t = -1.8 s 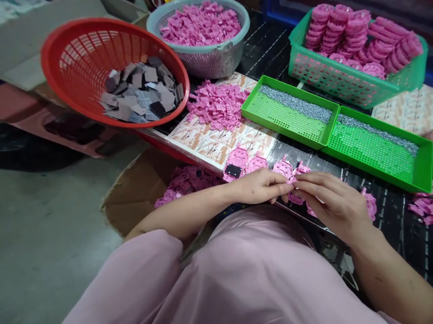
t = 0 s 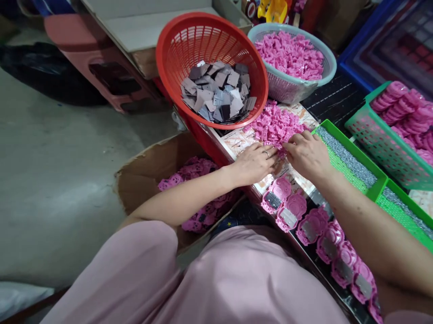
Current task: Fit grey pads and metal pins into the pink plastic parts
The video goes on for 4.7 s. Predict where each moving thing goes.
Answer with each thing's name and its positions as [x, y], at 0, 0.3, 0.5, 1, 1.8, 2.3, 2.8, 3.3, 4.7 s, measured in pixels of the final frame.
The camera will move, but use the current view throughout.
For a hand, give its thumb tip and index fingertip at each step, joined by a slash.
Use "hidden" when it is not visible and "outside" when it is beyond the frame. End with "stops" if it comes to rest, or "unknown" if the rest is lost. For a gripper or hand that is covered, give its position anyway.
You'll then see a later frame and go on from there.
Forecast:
small pink plastic insert: hidden hidden hidden [291, 150] [313, 193] [299, 197] [297, 198] [299, 199] hidden
small pink plastic insert: hidden hidden hidden hidden hidden hidden hidden [278, 147] [284, 184]
left hand: [273, 169]/[277, 157] [274, 168]/[277, 157] [276, 168]/[277, 158] [277, 162]/[280, 156] [316, 186]/[305, 193] [286, 218]/[291, 207] [288, 229]/[292, 212] [270, 143]/[272, 146] [276, 211]/[278, 193]
right hand: [288, 151]/[286, 150] [287, 151]/[287, 148] [288, 151]/[287, 148] [297, 152]/[295, 147] [311, 202]/[316, 192] [304, 204]/[305, 201] [298, 205]/[301, 200] [321, 203]/[322, 199] [292, 188]/[290, 182]

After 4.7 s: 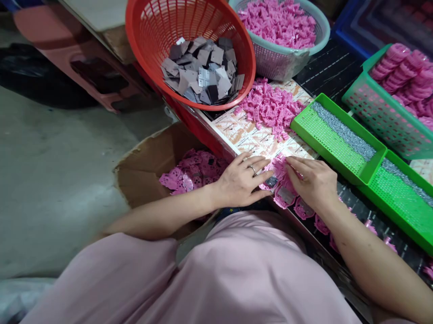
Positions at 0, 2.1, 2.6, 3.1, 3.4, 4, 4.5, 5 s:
grey electric screwdriver: hidden hidden hidden hidden outside outside [414, 95] [406, 93]
left hand: [271, 190]/[273, 172] [297, 224]/[314, 199] [308, 211]/[324, 195] [289, 172]/[289, 157] [292, 170]/[294, 156] [295, 170]/[296, 156] stops

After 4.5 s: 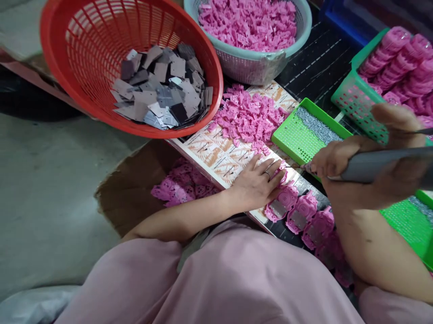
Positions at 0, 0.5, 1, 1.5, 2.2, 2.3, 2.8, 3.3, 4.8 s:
grey electric screwdriver: [389, 167] [381, 159] [407, 112] [400, 110] [408, 120] [405, 160] [396, 176] hidden outside
left hand: [280, 188]/[283, 172] [280, 188]/[282, 172] [280, 187]/[282, 172] [280, 188]/[282, 173] [281, 187]/[281, 169] [280, 186]/[282, 169] [280, 186]/[283, 170] [281, 188]/[284, 170] [298, 206]/[299, 185]
right hand: [428, 154]/[391, 115] [353, 162]/[341, 127] [388, 96]/[372, 75] [370, 94]/[350, 97] [417, 89]/[398, 74] outside/[417, 101] [364, 171]/[354, 149] unknown

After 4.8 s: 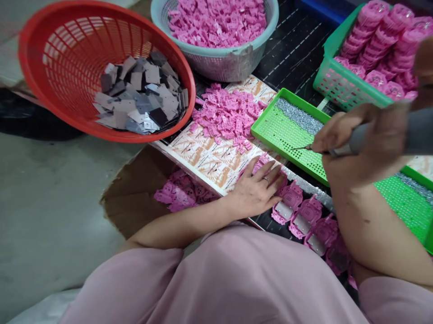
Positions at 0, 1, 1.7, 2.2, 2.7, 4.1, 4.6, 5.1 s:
grey electric screwdriver: [399, 133] [424, 146] [419, 138] [426, 196] [398, 192] hidden [417, 218] outside
left hand: [283, 199]/[283, 178] [280, 195]/[284, 177] [281, 195]/[282, 177] [281, 194]/[283, 177] [283, 195]/[282, 177] [297, 221]/[299, 193] [297, 228]/[295, 194] [299, 225]/[298, 193]
right hand: [375, 111]/[339, 152] [404, 125]/[365, 121] [351, 130]/[362, 116] [385, 175]/[385, 165] [312, 175]/[322, 150] unknown

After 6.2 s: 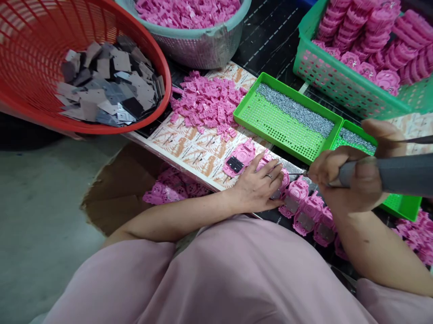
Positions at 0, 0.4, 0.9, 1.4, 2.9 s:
grey electric screwdriver: [394, 175] [386, 175] [409, 144] [426, 121] outside
left hand: [284, 200]/[281, 176] [284, 199]/[282, 177] [289, 204]/[287, 175] [300, 206]/[299, 179] [300, 208]/[301, 180]
right hand: [356, 162]/[374, 140] [327, 169]/[334, 151] unknown

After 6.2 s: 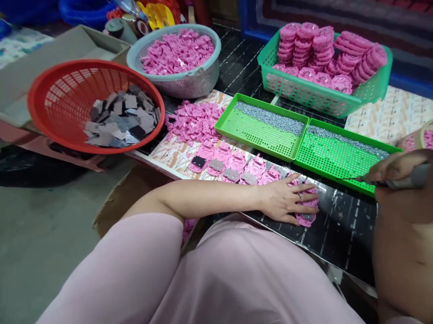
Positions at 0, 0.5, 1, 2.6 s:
grey electric screwdriver: hidden [370, 105] [353, 107] [328, 106]
left hand: [301, 226]/[316, 211] [303, 235]/[318, 211] [269, 184]/[272, 174] [272, 190]/[276, 177]

